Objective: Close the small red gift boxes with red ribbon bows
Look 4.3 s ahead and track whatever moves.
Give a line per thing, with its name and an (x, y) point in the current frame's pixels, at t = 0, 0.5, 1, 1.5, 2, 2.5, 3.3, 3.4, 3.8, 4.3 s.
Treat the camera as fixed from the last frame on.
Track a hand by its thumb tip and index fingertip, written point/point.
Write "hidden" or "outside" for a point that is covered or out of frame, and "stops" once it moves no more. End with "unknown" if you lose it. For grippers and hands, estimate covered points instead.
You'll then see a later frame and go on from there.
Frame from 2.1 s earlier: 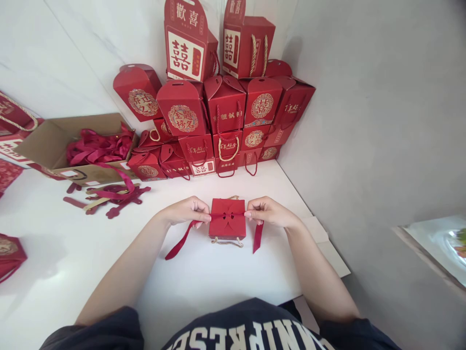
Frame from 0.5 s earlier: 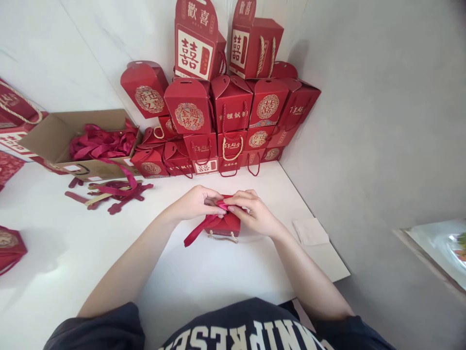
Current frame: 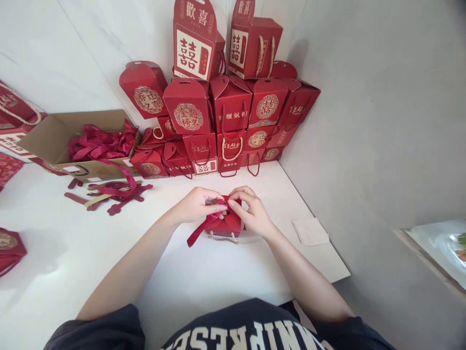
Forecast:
left hand: (227, 209)/(227, 211) (227, 205)/(221, 205) (224, 209)/(218, 208) (201, 219)/(208, 205) (214, 227)/(201, 229) (212, 214)/(206, 222) (210, 212)/(209, 218) (214, 209)/(216, 214) (219, 206)/(222, 208) (224, 219)/(228, 212)
right hand: (230, 203)/(228, 203) (233, 201)/(230, 203) (225, 207)/(228, 206) (251, 201)/(251, 210) (239, 214)/(245, 220) (243, 211)/(241, 220) (240, 214)/(242, 223) (240, 213)/(242, 223) (244, 214)/(245, 218) (229, 211)/(221, 210)

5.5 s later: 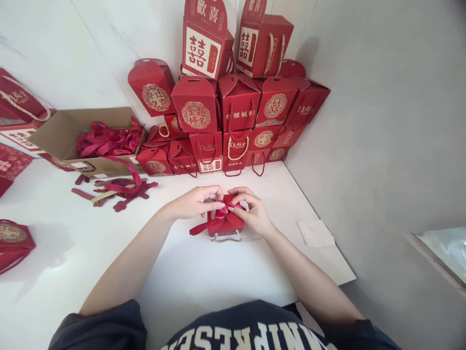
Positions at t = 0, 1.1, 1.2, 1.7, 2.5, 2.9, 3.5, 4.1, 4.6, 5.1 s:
left hand: (225, 205)/(220, 206) (221, 208)/(225, 207) (221, 209)/(224, 210) (224, 210)/(226, 213) (228, 211)/(228, 205) (205, 213)/(207, 206) (216, 209)/(205, 215) (209, 211)/(209, 217) (209, 205)/(202, 217) (210, 212)/(205, 219)
right hand: (230, 208)/(231, 207) (233, 213)/(234, 212) (234, 210)/(233, 211) (231, 208)/(226, 209) (233, 213)/(232, 207) (258, 195)/(260, 206) (245, 210)/(252, 218) (244, 209)/(250, 218) (244, 202)/(245, 216) (241, 209)/(249, 216)

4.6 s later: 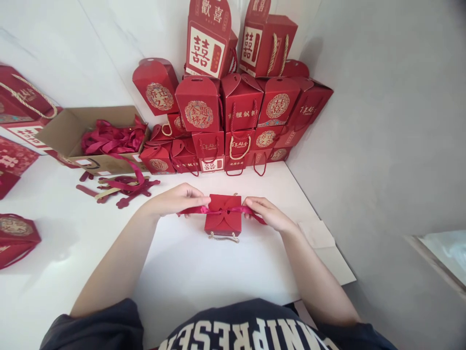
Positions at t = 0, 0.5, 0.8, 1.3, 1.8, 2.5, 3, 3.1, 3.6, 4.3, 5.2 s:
small red gift box: (224, 216) (225, 218) (224, 219) (224, 220) (223, 220) (226, 218) (226, 220) (226, 221) (223, 225) (224, 224) (225, 220)
red satin ribbon: (224, 210) (226, 211) (224, 214) (223, 215) (223, 217) (225, 214) (226, 216) (226, 217) (223, 219) (223, 210) (224, 211)
left hand: (210, 204)/(203, 215) (211, 211)/(206, 217) (204, 226)/(201, 227) (203, 229)/(201, 229) (200, 232)/(201, 231) (201, 221)/(206, 229) (203, 226)/(205, 232) (203, 227)/(204, 232) (208, 220)/(206, 225) (224, 213)/(226, 210) (227, 211)/(219, 209)
right hand: (245, 201)/(246, 215) (242, 208)/(249, 216) (241, 208)/(248, 215) (240, 207)/(249, 218) (243, 209)/(243, 215) (246, 204)/(246, 217) (246, 210)/(250, 218) (245, 210)/(249, 219) (245, 210)/(247, 219) (235, 205)/(232, 207) (232, 205)/(230, 206)

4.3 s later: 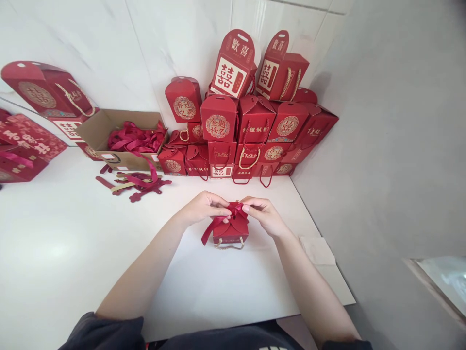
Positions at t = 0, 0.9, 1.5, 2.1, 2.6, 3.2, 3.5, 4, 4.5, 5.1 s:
left hand: (231, 214)/(233, 212) (235, 213)/(227, 210) (233, 209)/(228, 208) (231, 216)/(237, 209) (227, 213)/(232, 216) (226, 214)/(223, 218) (219, 218)/(214, 220) (218, 220)/(224, 224) (218, 216)/(225, 217) (233, 215)/(225, 219)
right hand: (243, 208)/(239, 210) (239, 209)/(237, 209) (239, 215)/(234, 217) (242, 215)/(236, 217) (238, 212)/(234, 211) (241, 212)/(239, 215) (248, 214)/(248, 216) (246, 212)/(241, 212) (244, 215)/(246, 217) (244, 212)/(245, 220)

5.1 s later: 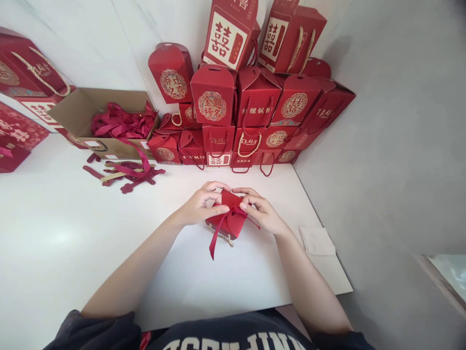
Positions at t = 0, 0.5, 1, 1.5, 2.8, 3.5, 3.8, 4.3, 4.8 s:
red satin ribbon: (231, 210) (229, 207) (230, 207) (231, 204) (230, 203) (226, 200) (226, 202) (230, 206) (227, 207)
left hand: (229, 208)/(220, 212) (230, 218)/(230, 206) (226, 212)/(220, 212) (228, 222)/(233, 205) (227, 210)/(229, 204) (219, 189)/(210, 202) (219, 188)/(209, 201) (229, 211)/(221, 205) (226, 217)/(219, 207)
right hand: (241, 205)/(243, 213) (242, 200)/(244, 209) (241, 200)/(241, 212) (242, 196)/(248, 208) (248, 195)/(244, 190) (247, 212)/(250, 219) (250, 215)/(255, 227) (252, 195)/(244, 195) (238, 205)/(240, 213)

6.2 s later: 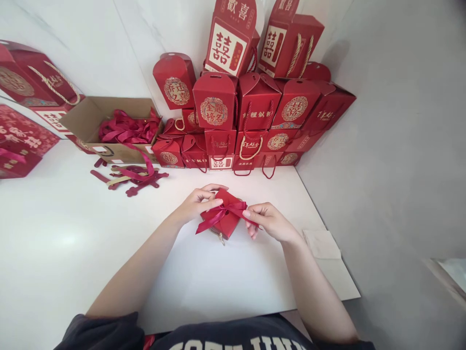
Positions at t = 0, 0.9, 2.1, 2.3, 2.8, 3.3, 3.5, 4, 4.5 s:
small red gift box: (222, 215) (223, 221) (224, 225) (225, 225) (227, 224) (227, 223) (227, 223) (226, 226) (225, 228)
red satin ribbon: (224, 208) (225, 216) (225, 221) (226, 222) (230, 218) (229, 216) (229, 217) (227, 220) (222, 221)
left hand: (223, 201)/(213, 213) (208, 192)/(202, 194) (203, 224)/(194, 230) (207, 210)/(202, 207) (232, 220)/(227, 218) (232, 221)/(228, 219) (232, 221)/(228, 219) (224, 217)/(223, 212) (217, 218)/(213, 222)
right hand: (243, 212)/(246, 228) (256, 219)/(253, 221) (239, 217)/(246, 228) (240, 210)/(246, 223) (232, 210)/(241, 218) (234, 204)/(239, 214) (236, 203)/(240, 214) (249, 194)/(240, 195) (227, 224)/(226, 221)

